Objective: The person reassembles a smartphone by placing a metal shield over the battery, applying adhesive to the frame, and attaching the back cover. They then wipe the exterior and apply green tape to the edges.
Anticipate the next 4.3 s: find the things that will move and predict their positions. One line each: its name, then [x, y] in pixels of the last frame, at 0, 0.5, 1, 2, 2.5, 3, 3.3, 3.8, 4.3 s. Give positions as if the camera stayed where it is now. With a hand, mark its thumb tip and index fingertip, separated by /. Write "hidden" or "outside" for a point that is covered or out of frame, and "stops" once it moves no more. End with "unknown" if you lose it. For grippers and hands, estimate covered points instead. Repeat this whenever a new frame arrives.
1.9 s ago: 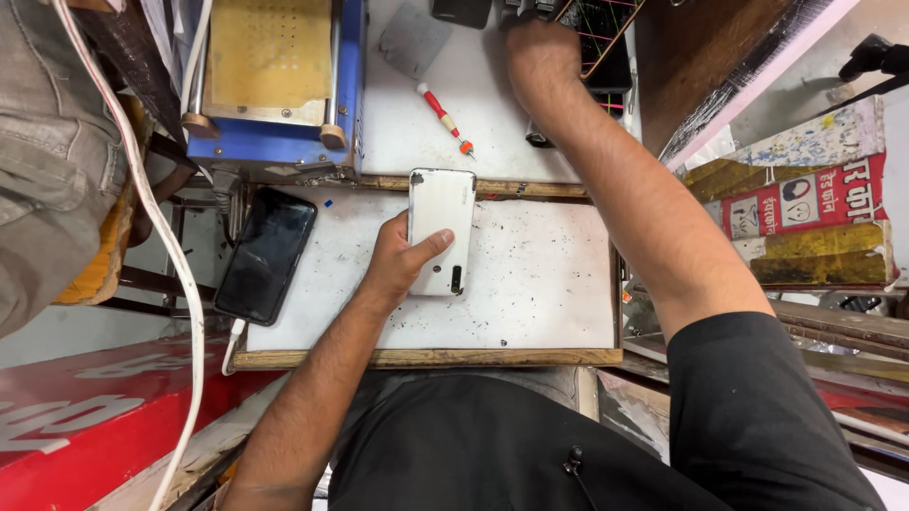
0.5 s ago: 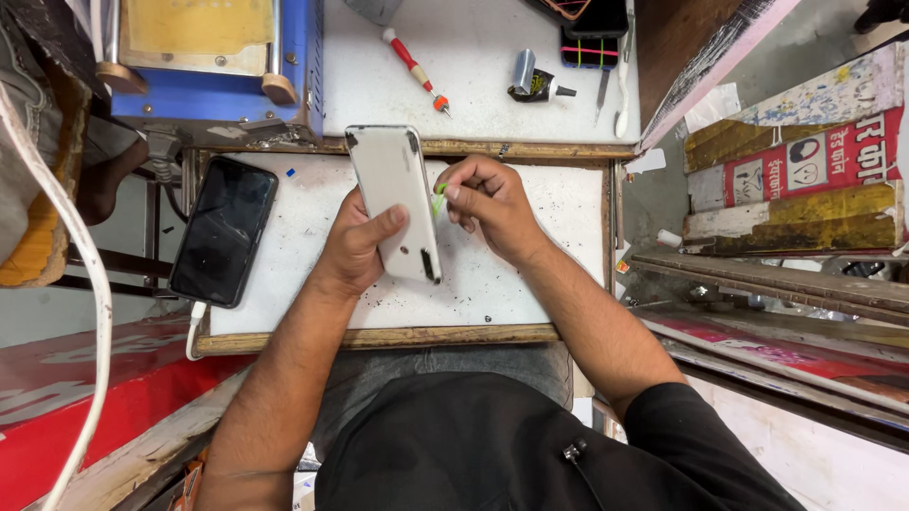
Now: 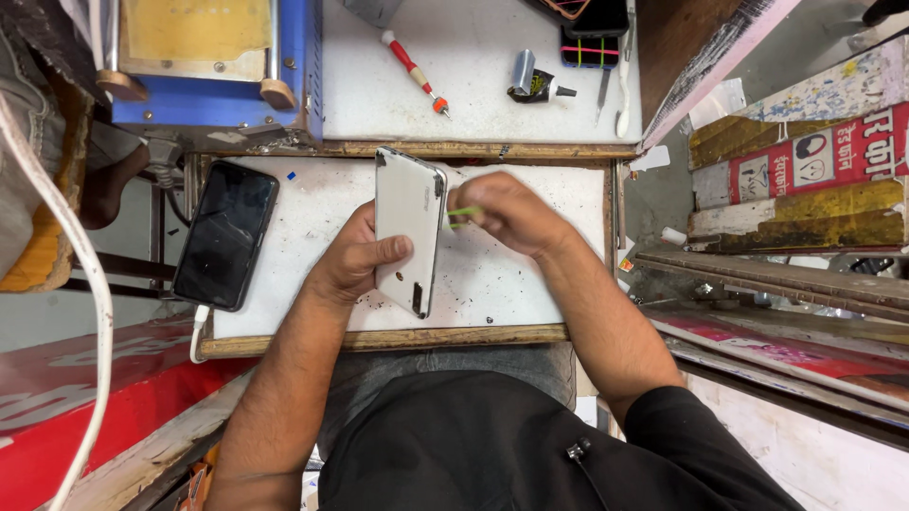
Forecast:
white smartphone: [409, 230] [431, 244] [364, 187] [443, 245] [442, 247] [313, 188] [417, 195] [429, 211] [365, 187]
green rubber band: [462, 213] [469, 173] [439, 164] [448, 203] [443, 208] [401, 144] [418, 198] [428, 217] [375, 173]
left hand: [408, 246]/[432, 212] [430, 256]/[440, 194] [378, 194]/[340, 155] [426, 198]/[424, 219] [425, 232]/[420, 229] [309, 191]/[286, 185] [423, 204]/[402, 198] [435, 259]/[415, 183] [376, 195]/[355, 173]
right hand: [468, 183]/[481, 216] [512, 150]/[492, 185] [517, 200]/[510, 212] [455, 233]/[462, 227] [456, 228]/[455, 220] [522, 177]/[526, 200] [425, 263]/[428, 221] [449, 273]/[424, 199] [497, 204]/[527, 204]

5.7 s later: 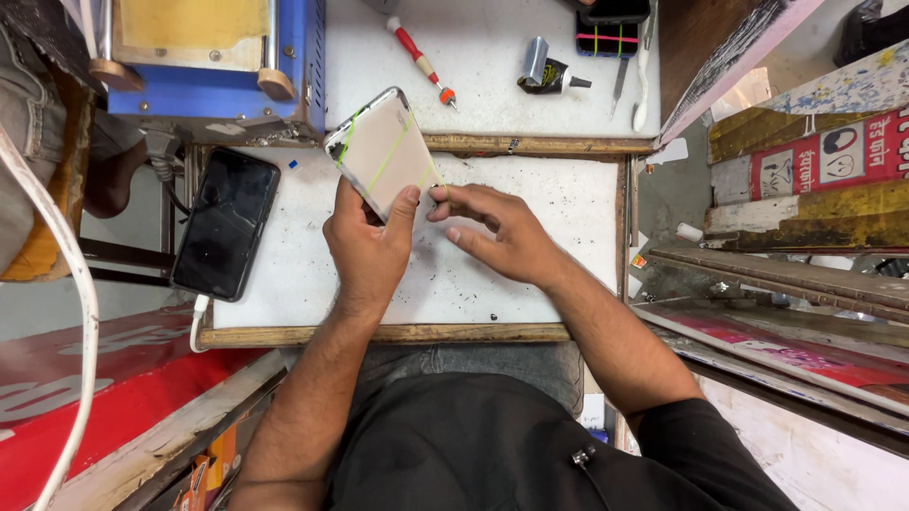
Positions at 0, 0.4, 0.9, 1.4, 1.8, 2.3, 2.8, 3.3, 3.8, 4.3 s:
white smartphone: [384, 153] [375, 152] [443, 131] [455, 167] [463, 176] [478, 198] [471, 189] [448, 190] [457, 199] [415, 227]
green rubber band: [386, 156] [374, 147] [445, 102] [458, 146] [464, 157] [478, 182] [472, 169] [452, 160] [458, 189] [419, 213]
left hand: [410, 189]/[385, 166] [408, 185]/[386, 164] [418, 200]/[404, 178] [432, 221]/[416, 174] [437, 228]/[423, 187] [448, 238]/[441, 223] [443, 237]/[440, 208] [407, 209]/[422, 202] [435, 233]/[409, 186] [435, 217]/[368, 152]
right hand: [453, 232]/[438, 191] [458, 224]/[444, 205] [476, 190]/[467, 170] [486, 186]/[475, 189] [495, 172]/[492, 149] [500, 171]/[498, 148] [506, 163]/[486, 141] [506, 175]/[481, 141] [509, 169]/[501, 145] [455, 228]/[445, 207]

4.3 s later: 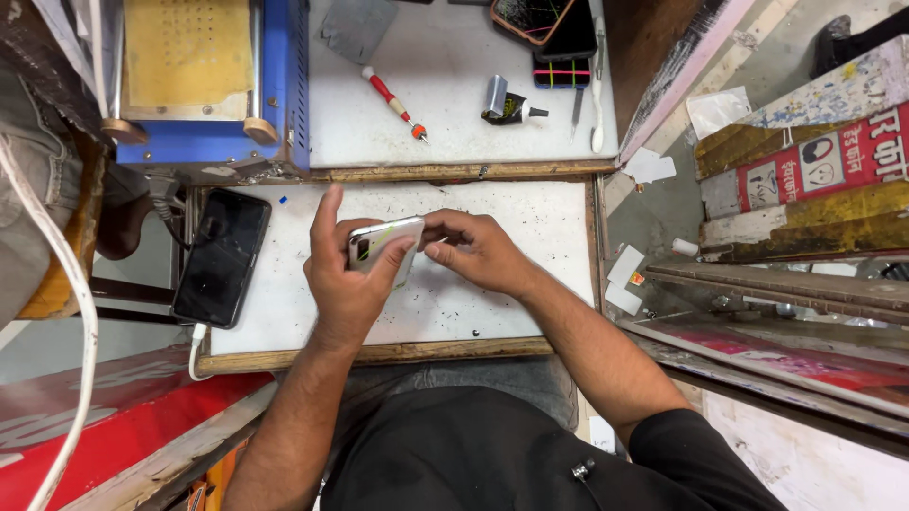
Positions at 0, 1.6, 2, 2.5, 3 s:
white smartphone: [386, 248] [446, 224] stops
green rubber band: [389, 236] [449, 229] [449, 238] stops
left hand: [406, 238]/[340, 184] outside [423, 198]/[427, 182] [451, 206]/[426, 193] [438, 210]/[430, 187]
right hand: [429, 249]/[421, 230] [471, 191]/[456, 194] [469, 205]/[458, 191] [475, 200]/[456, 192] [490, 199]/[469, 198]

